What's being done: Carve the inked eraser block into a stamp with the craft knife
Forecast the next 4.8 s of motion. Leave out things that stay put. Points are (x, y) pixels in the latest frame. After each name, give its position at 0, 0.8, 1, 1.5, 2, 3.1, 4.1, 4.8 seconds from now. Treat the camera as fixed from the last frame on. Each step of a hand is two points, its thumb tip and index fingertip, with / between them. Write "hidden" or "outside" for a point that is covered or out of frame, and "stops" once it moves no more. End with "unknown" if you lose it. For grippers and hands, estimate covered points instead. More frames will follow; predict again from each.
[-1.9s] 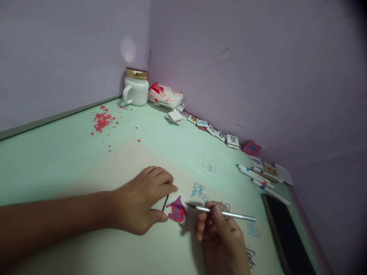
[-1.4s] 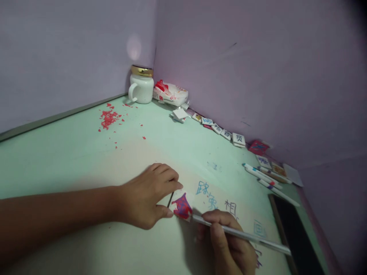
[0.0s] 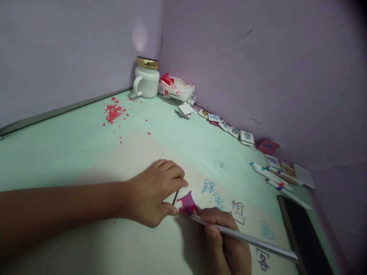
silver craft knife: (241, 236) (238, 238) (238, 238) (238, 231) (238, 227) (251, 234) (219, 208) (212, 210)
left hand: (173, 208)/(189, 190) (172, 208)/(188, 191) (176, 207)/(187, 193) (177, 206)/(186, 194) (175, 205)/(187, 194) (177, 203)/(178, 190) (178, 204)/(186, 196) (178, 208)/(193, 196)
right hand: (211, 220)/(198, 222) (207, 220)/(194, 222) (206, 220)/(195, 221) (210, 219)/(199, 219) (213, 217)/(202, 217) (225, 216)/(223, 209) (220, 214)/(214, 209) (212, 211)/(207, 210)

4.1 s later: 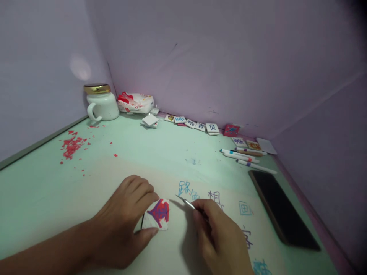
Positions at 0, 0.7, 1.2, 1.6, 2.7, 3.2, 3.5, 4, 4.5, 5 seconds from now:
silver craft knife: (194, 208) (188, 213) (180, 212) (178, 211) (179, 219) (179, 218) (184, 215) (179, 214) (177, 214) (180, 217)
left hand: (151, 221)/(158, 209) (154, 224)/(165, 207) (157, 223)/(165, 207) (157, 223)/(165, 205) (153, 220)/(164, 207) (158, 223)/(167, 208) (156, 224)/(168, 206) (155, 223)/(166, 207) (156, 223)/(166, 208) (158, 225)/(168, 207)
right hand: (195, 213)/(191, 211) (187, 213)/(185, 215) (185, 214)/(179, 209) (182, 212)/(179, 215) (185, 218)/(180, 225) (186, 217)/(182, 227) (189, 213)/(186, 229) (186, 215)/(181, 221) (185, 215)/(181, 222) (186, 217)/(185, 225)

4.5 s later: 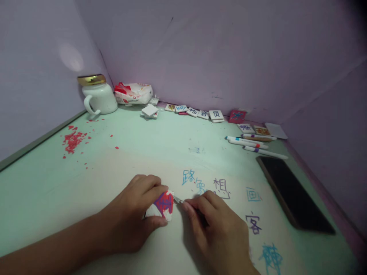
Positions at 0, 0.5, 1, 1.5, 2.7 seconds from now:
silver craft knife: (182, 202) (185, 205) (187, 202) (187, 207) (203, 216)
left hand: (161, 211)/(170, 196) (163, 213)/(172, 196) (161, 213)/(172, 194) (156, 210)/(179, 196) (162, 210)/(170, 208)
right hand: (189, 203)/(186, 210) (191, 204)/(190, 213) (193, 202)/(191, 208) (192, 205)/(192, 213) (201, 205)/(195, 194)

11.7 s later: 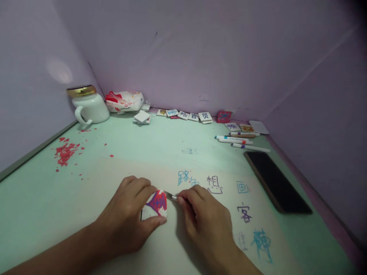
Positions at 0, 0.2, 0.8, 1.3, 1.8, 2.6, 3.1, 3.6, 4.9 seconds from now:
silver craft knife: (176, 198) (176, 198) (175, 199) (172, 198) (174, 202) (190, 203) (188, 210) (205, 198) (185, 213)
eraser block with red and purple ink: (155, 205) (155, 205) (155, 205) (155, 205) (155, 205) (156, 205) (157, 221) (158, 221) (162, 236)
left hand: (159, 208)/(158, 197) (160, 209)/(158, 198) (158, 208)/(157, 199) (159, 209)/(156, 202) (158, 209)/(158, 197) (162, 210)/(159, 198) (164, 226)/(162, 212) (163, 229)/(162, 212) (169, 251)/(167, 226)
right hand: (183, 198)/(177, 201) (182, 198)/(177, 201) (182, 199)/(177, 204) (181, 198)/(177, 204) (183, 201)/(178, 207) (183, 204)/(186, 211) (170, 210)/(180, 223) (182, 205)/(184, 196) (175, 226)/(179, 223)

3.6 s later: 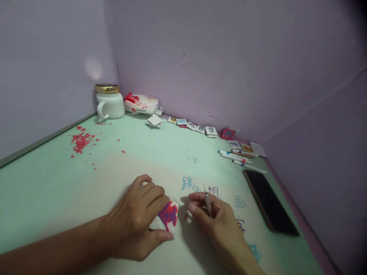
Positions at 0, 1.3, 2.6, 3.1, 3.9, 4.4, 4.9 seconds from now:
silver craft knife: (208, 204) (188, 215) (184, 205) (181, 207) (180, 208) (179, 207) (195, 196)
eraser block with red and purple ink: (166, 216) (167, 231) (163, 210) stops
left hand: (170, 224)/(171, 209) (173, 246)/(172, 224) (164, 218)/(170, 203) (167, 217)/(169, 205) (165, 217)/(168, 206) (166, 216)/(166, 209) (167, 216)/(171, 205)
right hand: (187, 206)/(188, 199) (179, 224)/(182, 223) (190, 207)/(188, 214) (186, 207)/(184, 214) (187, 208)/(185, 217) (188, 205)/(183, 216) (191, 197)/(193, 214)

